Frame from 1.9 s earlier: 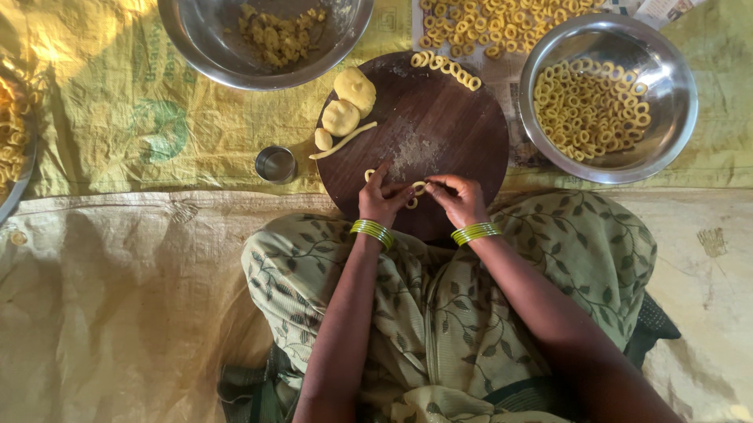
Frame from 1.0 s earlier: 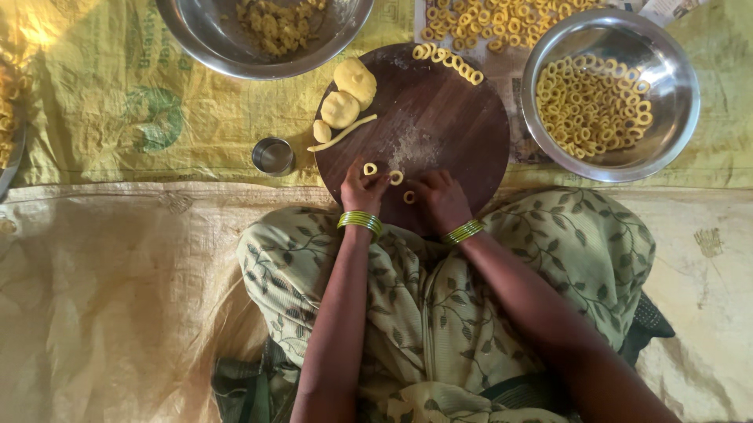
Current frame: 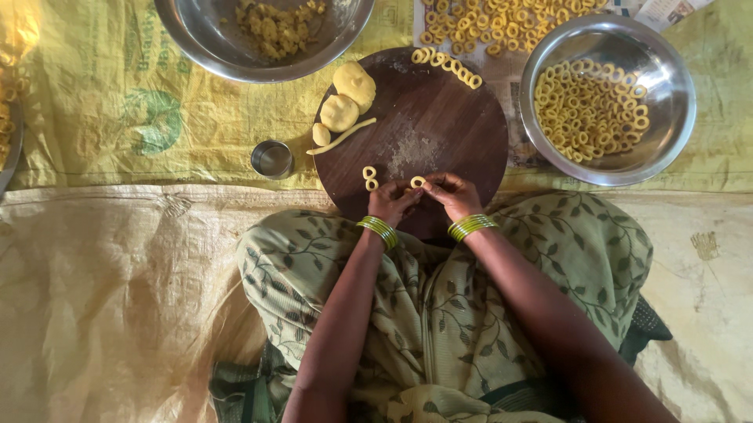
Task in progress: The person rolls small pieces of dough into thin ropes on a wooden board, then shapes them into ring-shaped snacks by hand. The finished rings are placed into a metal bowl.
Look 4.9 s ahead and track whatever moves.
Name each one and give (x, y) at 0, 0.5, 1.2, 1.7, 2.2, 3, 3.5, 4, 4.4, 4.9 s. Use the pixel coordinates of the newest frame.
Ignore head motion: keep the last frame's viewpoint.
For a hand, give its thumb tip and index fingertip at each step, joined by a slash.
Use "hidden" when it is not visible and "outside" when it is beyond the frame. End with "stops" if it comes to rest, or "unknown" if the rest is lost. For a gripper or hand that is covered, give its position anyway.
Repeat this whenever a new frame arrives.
small dough ring: (418, 182) (415, 184) (412, 186) (409, 184) (409, 183) (412, 194) (413, 188) (412, 192) stops
left hand: (419, 190)/(416, 188) (414, 192)/(410, 184) (409, 183)/(411, 182) (401, 180)/(406, 177) (394, 172)/(404, 177) (371, 165)/(415, 172) (363, 165)/(417, 168) (365, 163)/(415, 166) (409, 180)/(408, 174) (410, 183)/(406, 173)

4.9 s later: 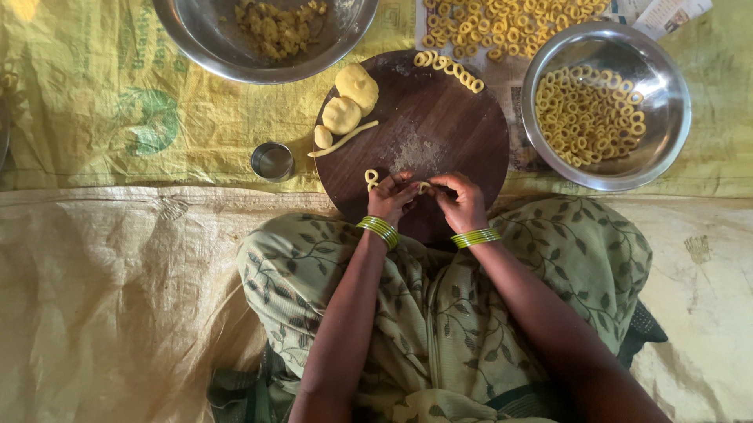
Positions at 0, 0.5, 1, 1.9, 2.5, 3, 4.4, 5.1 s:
small dough ring: (410, 195) (409, 190) (420, 176) (407, 160) (458, 132) (484, 95) (496, 92) (476, 92)
small dough ring: (424, 187) (463, 145) (485, 100) (475, 89) stops
left hand: (414, 185)/(410, 174) (413, 174)/(413, 169) (421, 162)/(423, 158) (375, 146)/(392, 137) (385, 153)/(392, 144) (386, 142)/(404, 133) (356, 169)/(367, 148) (346, 161)/(367, 147)
right hand: (433, 191)/(432, 181) (471, 151)/(475, 145) (486, 109)/(492, 104) (449, 149)/(452, 134) (456, 140)/(463, 133) (485, 100)/(496, 102) (495, 102)/(511, 91) (479, 98)/(487, 92)

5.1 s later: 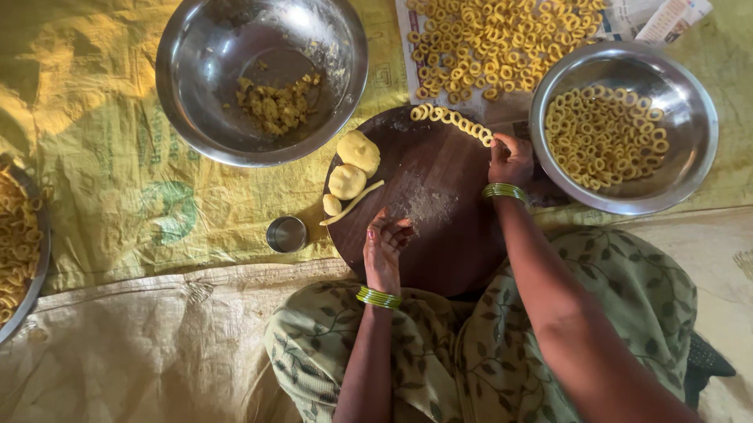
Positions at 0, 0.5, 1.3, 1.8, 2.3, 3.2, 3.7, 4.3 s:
small dough ring: (384, 237) (384, 237) (384, 237) (378, 238) (377, 228) (379, 224) (392, 219) (402, 220)
small dough ring: (387, 249) (387, 249) (387, 249) (387, 249) (387, 249) (467, 184) (502, 148) (500, 140)
left hand: (368, 230)/(387, 209) (358, 228)/(378, 206) (372, 242)/(372, 219) (377, 232)/(370, 228) (376, 221)/(365, 215) (376, 220)/(366, 215) (386, 217)/(379, 213) (398, 217)/(389, 216)
right hand: (492, 142)/(499, 136) (497, 146)/(507, 131) (431, 223)/(429, 213) (398, 245)/(393, 236) (403, 236)/(404, 227) (467, 184)/(471, 179) (503, 149)/(511, 144) (503, 163)/(511, 150)

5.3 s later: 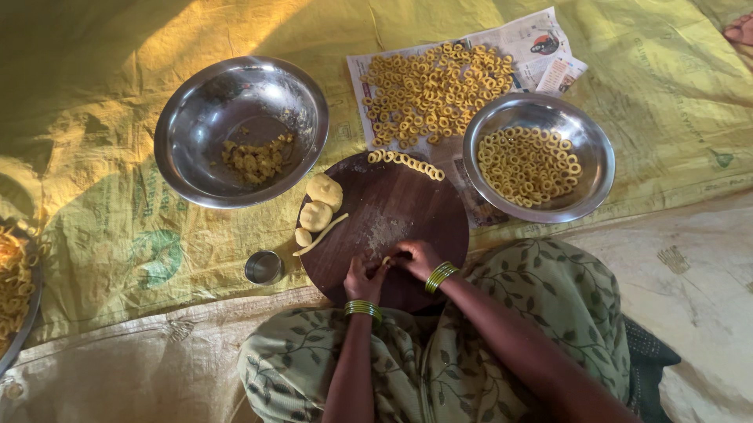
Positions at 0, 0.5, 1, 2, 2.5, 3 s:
small dough ring: (387, 260) (452, 191) (447, 181) stops
left hand: (385, 265)/(370, 252) (404, 286)/(362, 248) stops
right hand: (392, 259)/(389, 251) (455, 193)/(459, 189) (450, 183)/(457, 180) (445, 199)/(451, 189) (481, 192)/(429, 188) (393, 259)/(403, 217)

